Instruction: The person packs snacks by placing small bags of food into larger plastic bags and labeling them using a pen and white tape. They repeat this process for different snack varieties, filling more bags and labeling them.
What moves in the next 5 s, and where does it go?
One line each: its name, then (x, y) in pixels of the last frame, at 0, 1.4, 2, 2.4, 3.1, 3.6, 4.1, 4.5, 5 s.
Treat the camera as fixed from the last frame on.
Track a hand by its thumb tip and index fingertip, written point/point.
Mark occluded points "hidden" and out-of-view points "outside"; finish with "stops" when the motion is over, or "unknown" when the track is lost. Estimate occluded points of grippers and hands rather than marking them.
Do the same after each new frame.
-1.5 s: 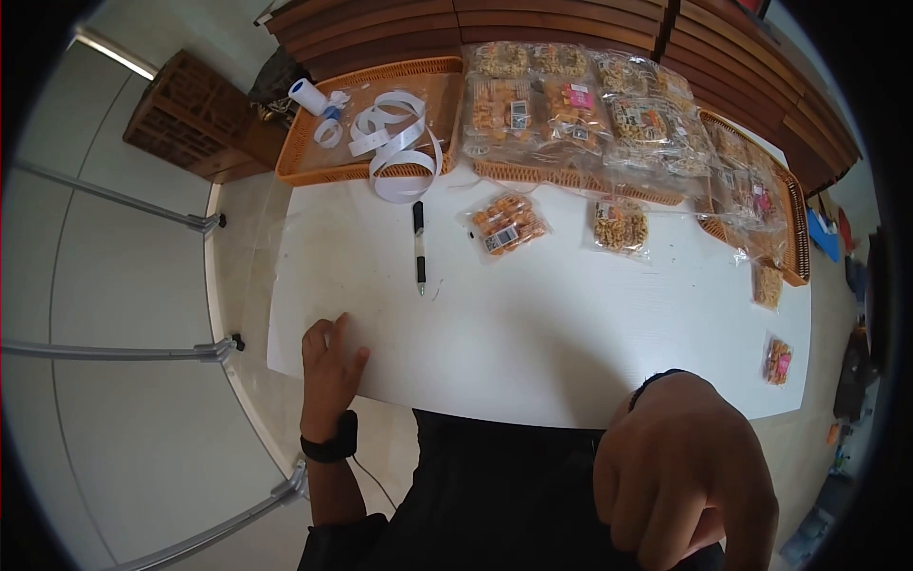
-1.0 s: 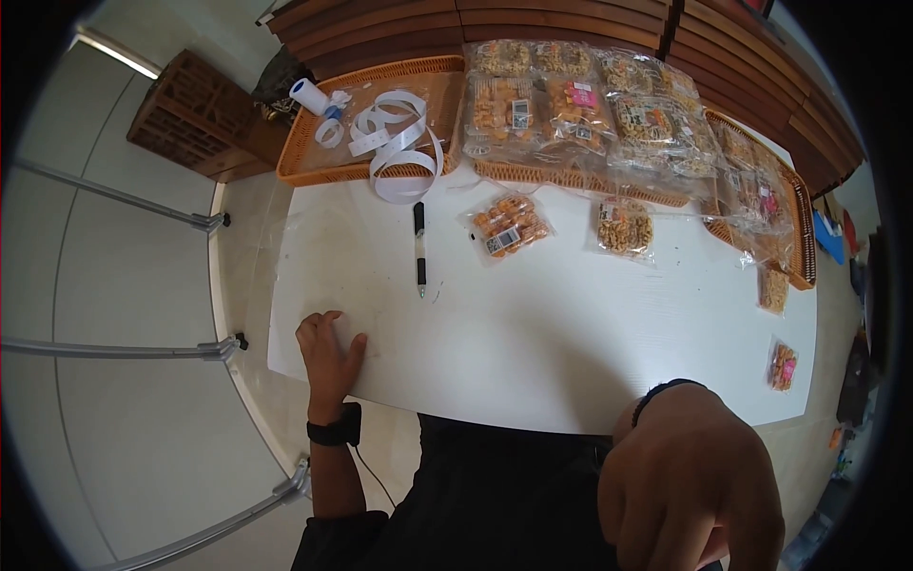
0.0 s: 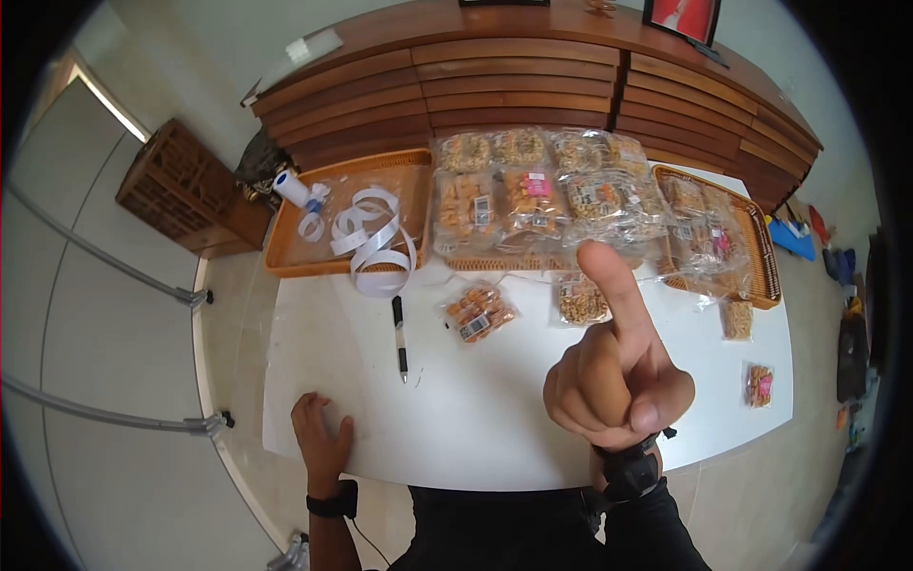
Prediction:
right hand: (637, 435)/(564, 231) (646, 562)/outside (633, 564)/outside (628, 564)/outside (625, 565)/outside (630, 562)/outside (624, 561)/outside (626, 563)/outside (642, 559)/(642, 557)

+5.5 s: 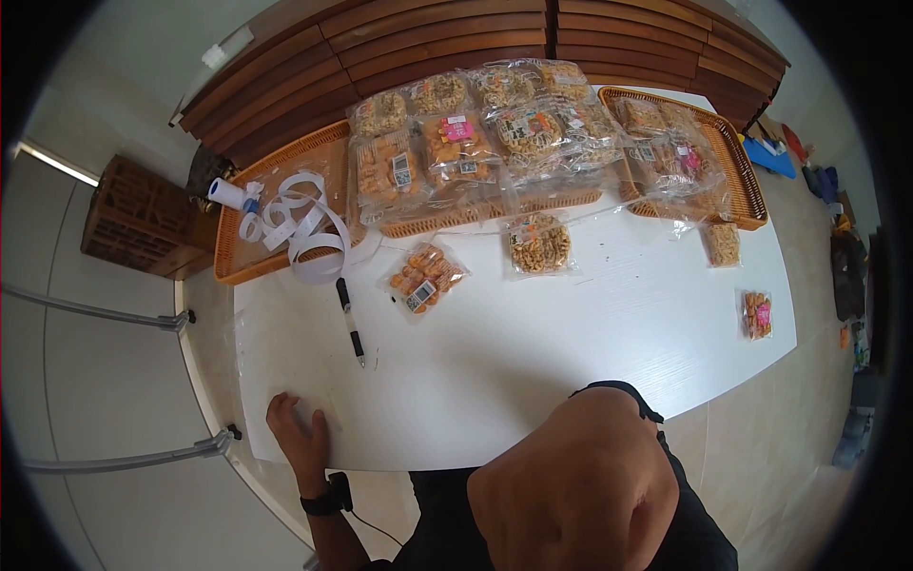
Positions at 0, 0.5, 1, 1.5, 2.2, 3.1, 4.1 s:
large clear plastic bag: (280, 364) (280, 364) (280, 364) (280, 364) (295, 361) (318, 401) (379, 396)
orange snack packet with pink label: (425, 277) (425, 277) (425, 277) (425, 277) (425, 277) (425, 277) (552, 364)
right hand: outside outside (503, 549)/(373, 552) (416, 317)/(403, 292) (478, 428)/(472, 397) (395, 388)/(384, 356) (585, 357)/(562, 351)

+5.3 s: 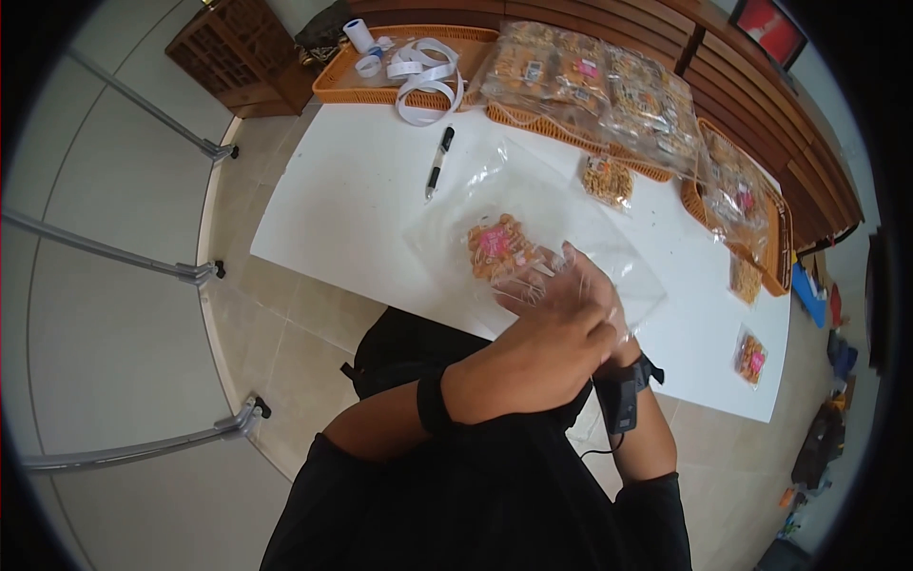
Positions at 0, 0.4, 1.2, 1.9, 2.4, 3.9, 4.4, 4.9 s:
large clear plastic bag: (531, 243) (511, 228) (517, 236) (559, 248) (563, 257) (526, 246) (530, 246) (550, 270)
orange snack packet with pink label: (498, 246) (487, 233) (487, 233) (487, 233) (487, 233) (490, 233) (472, 227) (472, 227)
round noodle snack packet: (606, 178) (606, 178) (620, 194) (585, 384) (559, 236) (530, 201) stops
left hand: (594, 352)/(594, 337) (548, 321)/(540, 315) (543, 346)/(535, 344) (566, 310)/(547, 316) (569, 353)/(555, 347) unknown
right hand: (560, 250)/(525, 257) (542, 254)/(515, 248) (629, 229)/(632, 182) (631, 375)/(610, 346) (563, 266)/(559, 245) (536, 272)/(527, 254) (524, 261)/(528, 252) (571, 324)/(574, 302)

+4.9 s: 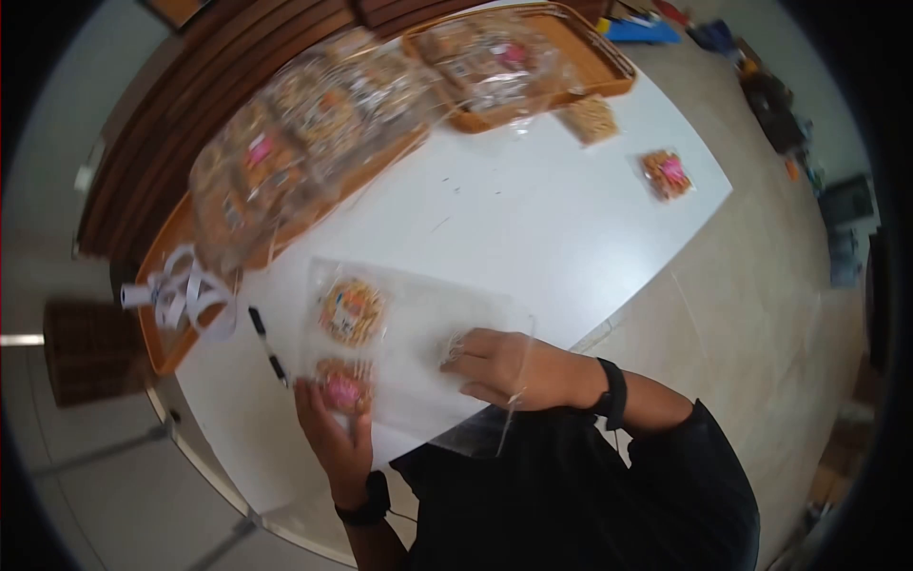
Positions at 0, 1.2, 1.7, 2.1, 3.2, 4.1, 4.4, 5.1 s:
large clear plastic bag: (411, 354) (377, 374) (364, 376) (342, 387) (378, 359) (339, 410) (330, 405) (334, 392)
orange snack packet with pink label: (666, 174) (546, 390) (417, 395) (326, 402) (318, 398) stops
square yellow snack packet: (589, 118) (589, 118) (589, 118) (589, 118) (597, 115) (510, 405) (370, 342) (308, 338)
left hand: (364, 413)/(312, 385) (466, 404)/(458, 395) (476, 412)/(466, 403) (450, 417)/(441, 406) (473, 407)/(452, 386) (450, 430)/(439, 428) (450, 432)/(439, 421) (389, 485)/(369, 480)
right hand: (467, 387)/(452, 369) (568, 365)/(567, 358) (472, 402)/(462, 371) (361, 398)/(347, 387) (596, 129)/(609, 96) (519, 401)/(492, 378) (388, 370)/(386, 345) (401, 362)/(392, 366)

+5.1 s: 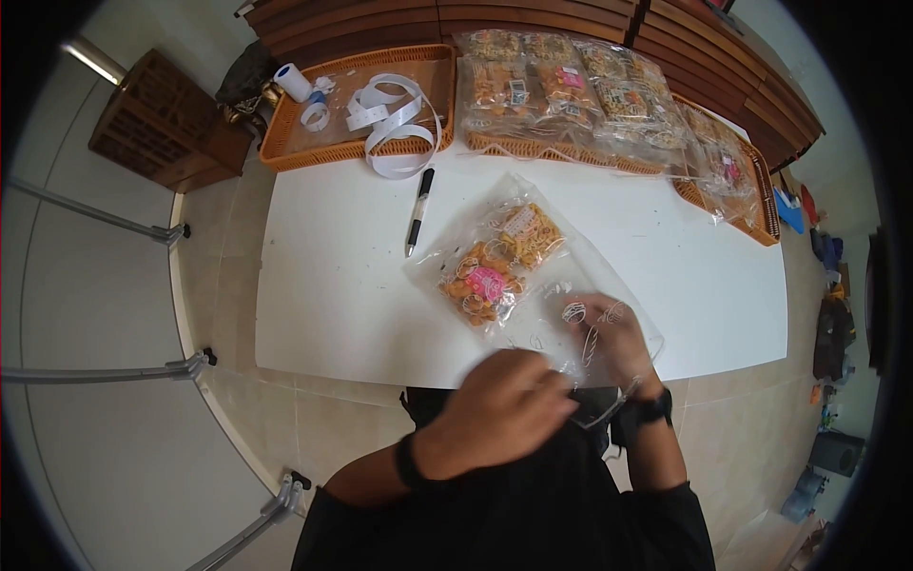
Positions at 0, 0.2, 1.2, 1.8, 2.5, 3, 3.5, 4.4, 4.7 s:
large clear plastic bag: (535, 293) (544, 298) (575, 313) (575, 306) (576, 307) (576, 289) stops
orange snack packet with pink label: (475, 281) (475, 281) (505, 310) (512, 306) (514, 306) (525, 301) (534, 303) (539, 313) (539, 313)
orange snack packet with pink label: (486, 285) (486, 285) (515, 318) (520, 311) (520, 311) (532, 305) (541, 307) stops
square yellow snack packet: (526, 234) (526, 234) (541, 253) (553, 253) (553, 253) (546, 239) (549, 237) stops
left hand: (561, 398)/(554, 384) (456, 356)/(440, 342) (518, 340)/(491, 281) (515, 342)/(496, 279) (512, 342)/(484, 272) (528, 333)/(492, 282) (521, 329)/(491, 281) (505, 319)/(493, 283) (507, 319)/(492, 281)
right hand: (589, 307)/(573, 306) (667, 322)/(659, 319) (689, 306)/(679, 293) (620, 337)/(619, 324) (622, 338)/(623, 327) (640, 359)/(639, 353) (653, 362)/(657, 333) (676, 377)/(679, 360) (669, 345)/(665, 322)

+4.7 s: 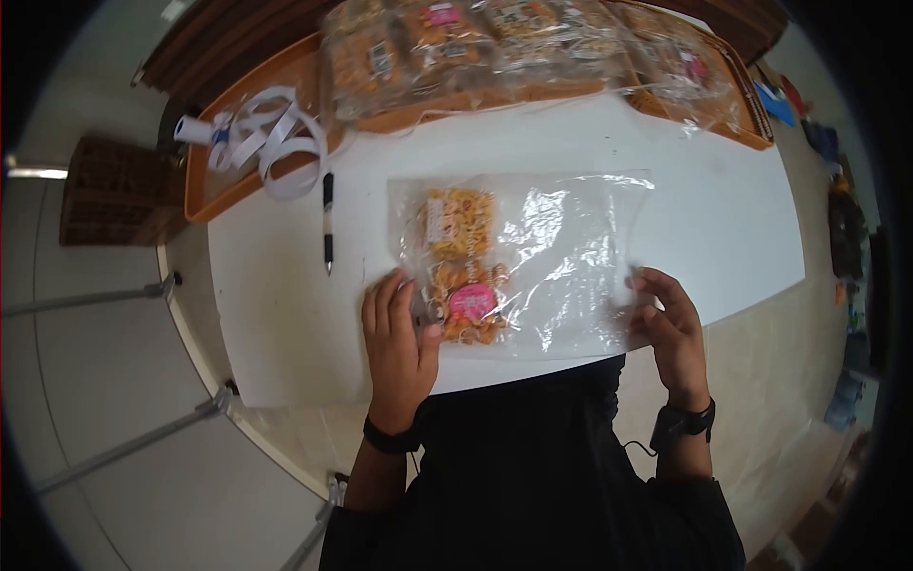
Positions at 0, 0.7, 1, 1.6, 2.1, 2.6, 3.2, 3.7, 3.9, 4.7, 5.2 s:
orange snack packet with pink label: (464, 300) (464, 300) (464, 300) (464, 300) (464, 300) (464, 300) (464, 300) (464, 300) (464, 300) (464, 300) (472, 318)
orange snack packet with pink label: (472, 301) (472, 301) (472, 301) (592, 299) (584, 299) stops
square yellow snack packet: (459, 221) (459, 221) (459, 221) (459, 221) (459, 221) (450, 216) (463, 215) (481, 218) (517, 220) (560, 207) (557, 201)
left hand: (436, 321)/(410, 283) (428, 317)/(411, 286) (415, 313)/(408, 284) (422, 315)/(409, 278) (430, 319)/(413, 280) (453, 324)/(449, 278) (458, 324)/(448, 276) (459, 325)/(450, 279) (460, 325)/(449, 278) (451, 329)/(418, 278) (454, 353)/(414, 312)
right hand: (649, 309)/(642, 277) (636, 368)/(620, 364) (537, 318)/(523, 259) (623, 284)/(624, 269) (527, 276)/(515, 194) (501, 253)/(483, 182) (514, 249)/(506, 217) (508, 226)/(501, 198) (542, 224)/(540, 201) (682, 261)/(673, 250) (615, 303)/(622, 310)

